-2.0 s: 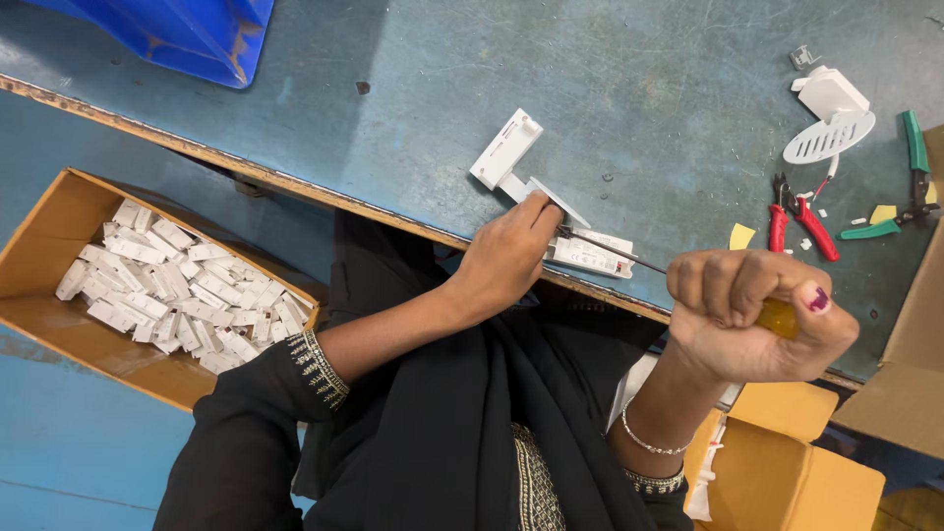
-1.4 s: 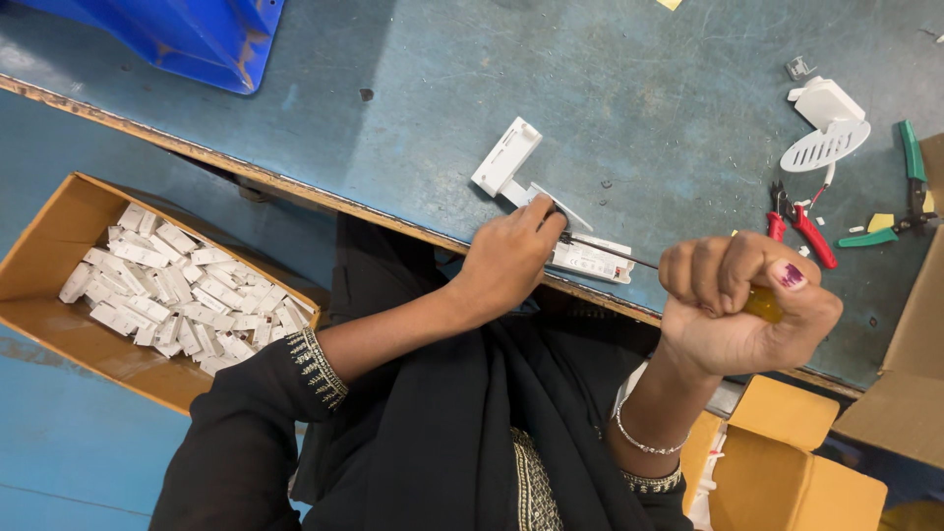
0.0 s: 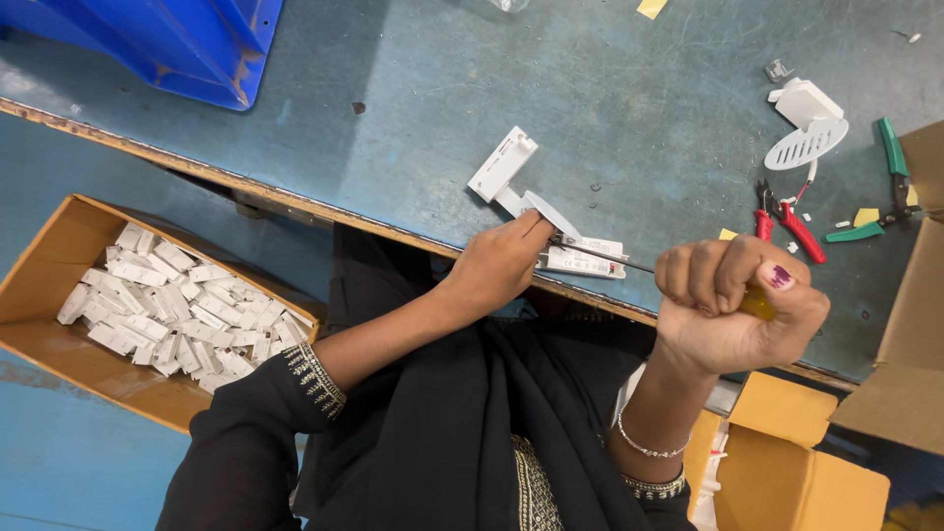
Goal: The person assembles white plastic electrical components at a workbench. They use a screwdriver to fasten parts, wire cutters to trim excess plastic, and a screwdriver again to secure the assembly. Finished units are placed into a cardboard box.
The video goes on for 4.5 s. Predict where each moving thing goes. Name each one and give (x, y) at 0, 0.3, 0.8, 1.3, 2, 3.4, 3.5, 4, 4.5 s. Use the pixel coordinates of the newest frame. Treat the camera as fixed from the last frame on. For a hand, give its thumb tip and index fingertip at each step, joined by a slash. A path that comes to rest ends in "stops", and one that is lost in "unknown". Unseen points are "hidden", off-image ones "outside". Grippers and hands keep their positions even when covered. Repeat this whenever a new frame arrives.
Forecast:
yellow-handled screwdriver: (679, 277) (669, 273) (660, 264) (655, 255) (660, 248) (663, 253) (667, 257) (658, 260) (666, 261)
right hand: (783, 274)/(731, 311) (761, 264)/(714, 305) (756, 249)/(711, 296) (742, 243)/(706, 289) (748, 233)/(719, 279) (742, 236)/(711, 276) stops

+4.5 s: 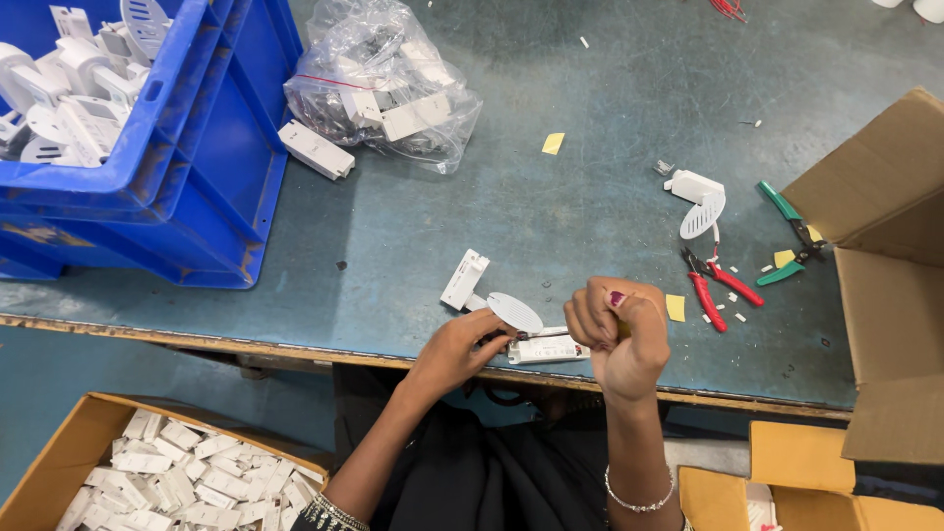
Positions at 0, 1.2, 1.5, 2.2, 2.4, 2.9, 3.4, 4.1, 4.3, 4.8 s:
yellow-handled screwdriver: (578, 330) (574, 330) (579, 340) (578, 341) (577, 340) (595, 358) (608, 355) (683, 329) (706, 334) (631, 337)
white track adapter with slotted disc: (482, 299) (480, 295) (479, 294) (476, 292) (477, 289) (470, 291) (464, 289) (473, 293) (479, 294) (476, 300)
right hand: (619, 303)/(618, 338) (619, 299)/(610, 335) (621, 314)/(613, 348) (619, 315)/(617, 348) (620, 309)/(617, 344) (634, 325)/(630, 360) (646, 312)/(639, 350) (764, 297)/(739, 326) (803, 346)/(772, 356) (544, 362)/(558, 326)

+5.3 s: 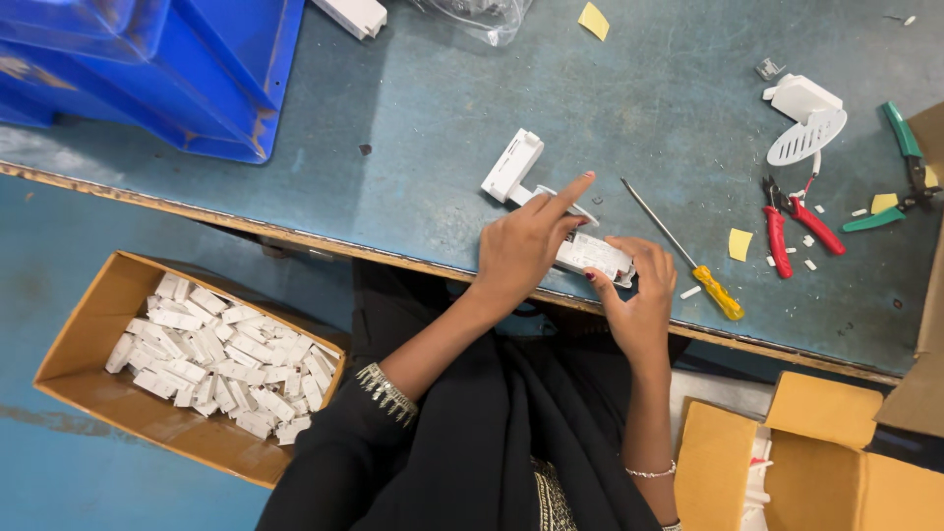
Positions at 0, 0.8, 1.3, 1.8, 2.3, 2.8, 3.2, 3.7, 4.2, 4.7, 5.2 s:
white track adapter with slotted disc: (524, 189) (560, 192) (560, 192) (560, 192) (539, 201) (530, 202) (526, 199) stops
white rectangular LED driver: (593, 258) (603, 240) (606, 254) (610, 251) (599, 254) (595, 260) (593, 258) stops
small translucent terminal cover: hidden hidden hidden (570, 294) (631, 263) (617, 255) (606, 247) (589, 248) (585, 245) stops
left hand: (582, 223)/(589, 174) (550, 1)/outside (560, 15)/outside (570, 282)/(576, 261) (562, 233)/(568, 219) (562, 242)/(565, 232) (562, 238)/(570, 232) (561, 236)/(570, 228) (558, 239)/(561, 228) (559, 245)/(557, 236) (559, 244)/(558, 235)
right hand: (584, 273)/(610, 243) (598, 257)/(628, 232) (607, 272)/(631, 244) (567, 312)/(574, 280) (624, 266)/(627, 246) (620, 271)/(626, 244) (609, 265)/(619, 239) (586, 261)/(601, 235) (578, 256)/(590, 234) stops

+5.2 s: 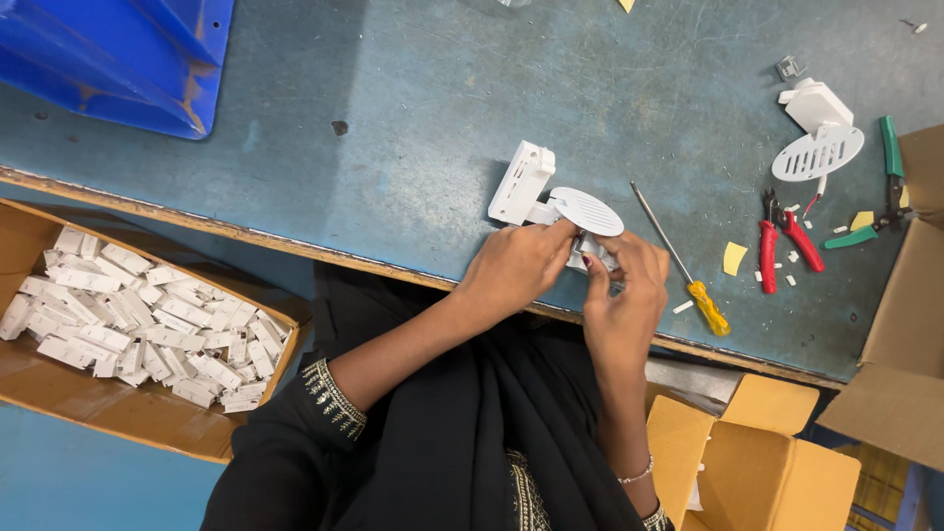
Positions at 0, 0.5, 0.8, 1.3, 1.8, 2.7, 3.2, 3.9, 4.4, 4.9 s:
white rectangular LED driver: (597, 258) (601, 262) (598, 258) (617, 267) (614, 265) (618, 256) stops
left hand: (568, 242)/(566, 231) (565, 243)/(565, 231) (566, 238)/(566, 226) (593, 269)/(587, 230) (574, 265)/(589, 232) (583, 258)/(585, 232) (589, 248)/(586, 225) (576, 247)/(584, 214) (572, 250)/(582, 221) (579, 256)/(590, 222)
right hand: (592, 258)/(599, 235) (589, 256)/(602, 245) (585, 253)/(601, 243) (585, 277)/(606, 253) (597, 283)/(616, 251) (599, 275)/(611, 250) (597, 258)/(612, 240) (589, 263)/(612, 235) (594, 267)/(610, 243) (597, 268)/(613, 239)

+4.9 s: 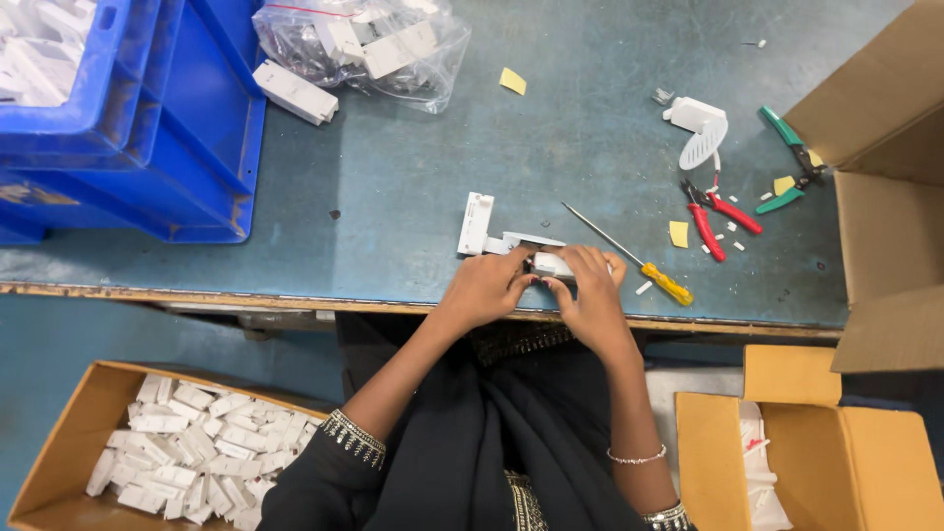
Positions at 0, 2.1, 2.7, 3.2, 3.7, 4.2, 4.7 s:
white track adapter with slotted disc: (699, 130) (699, 130) (699, 130) (691, 139) (562, 183) (452, 244) (466, 229)
white rectangular LED driver: (295, 91) (295, 91) (311, 103) (557, 264) (566, 272) stops
left hand: (532, 277)/(533, 250) (297, 60)/(288, 49) (340, 134)/(330, 108) (531, 239)/(541, 241) (557, 230)/(534, 171) (437, 268)/(439, 229) (508, 276)/(518, 260)
right hand: (547, 281)/(551, 255) (594, 272)/(589, 261) (600, 270)/(593, 262) (701, 171)/(711, 169) (639, 153)/(631, 162) (508, 269)/(498, 277) (530, 276)/(521, 279)

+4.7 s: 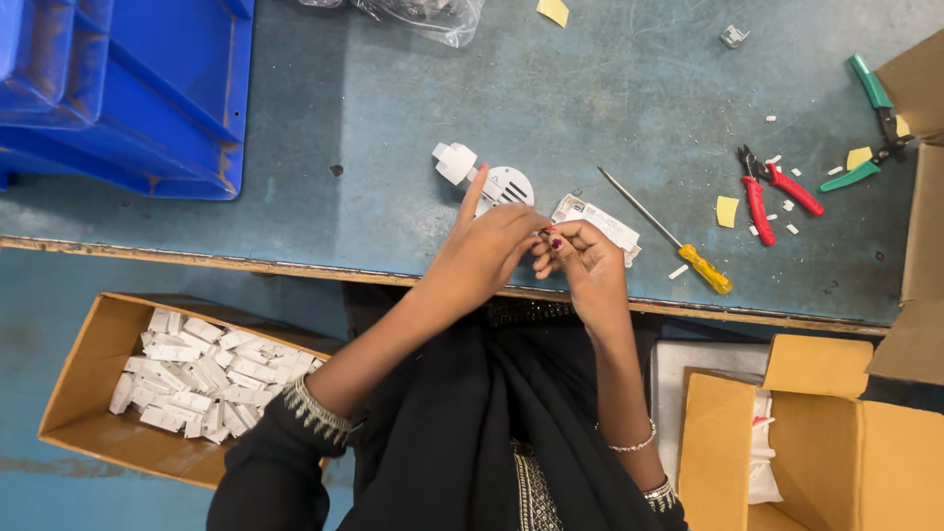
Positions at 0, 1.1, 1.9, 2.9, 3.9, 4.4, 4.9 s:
white track adapter with slotted disc: (484, 180) (481, 191) (469, 189) (529, 350) (541, 363) (539, 329) (465, 199)
red-handled wire cutters: (767, 189) (767, 189) (763, 183) (608, 328) (608, 357) (632, 359) (596, 335)
left hand: (531, 239)/(544, 221) (538, 236)/(536, 222) (530, 207)/(527, 204) (560, 298)/(571, 298) (583, 332)/(583, 327) (584, 335)/(575, 321) (535, 220)/(527, 212)
right hand: (555, 235)/(544, 236) (551, 233)/(557, 241) (744, 203)/(785, 173) (592, 359)/(579, 311) (594, 374)/(575, 336) (612, 374)/(602, 341) (580, 348)/(569, 324)

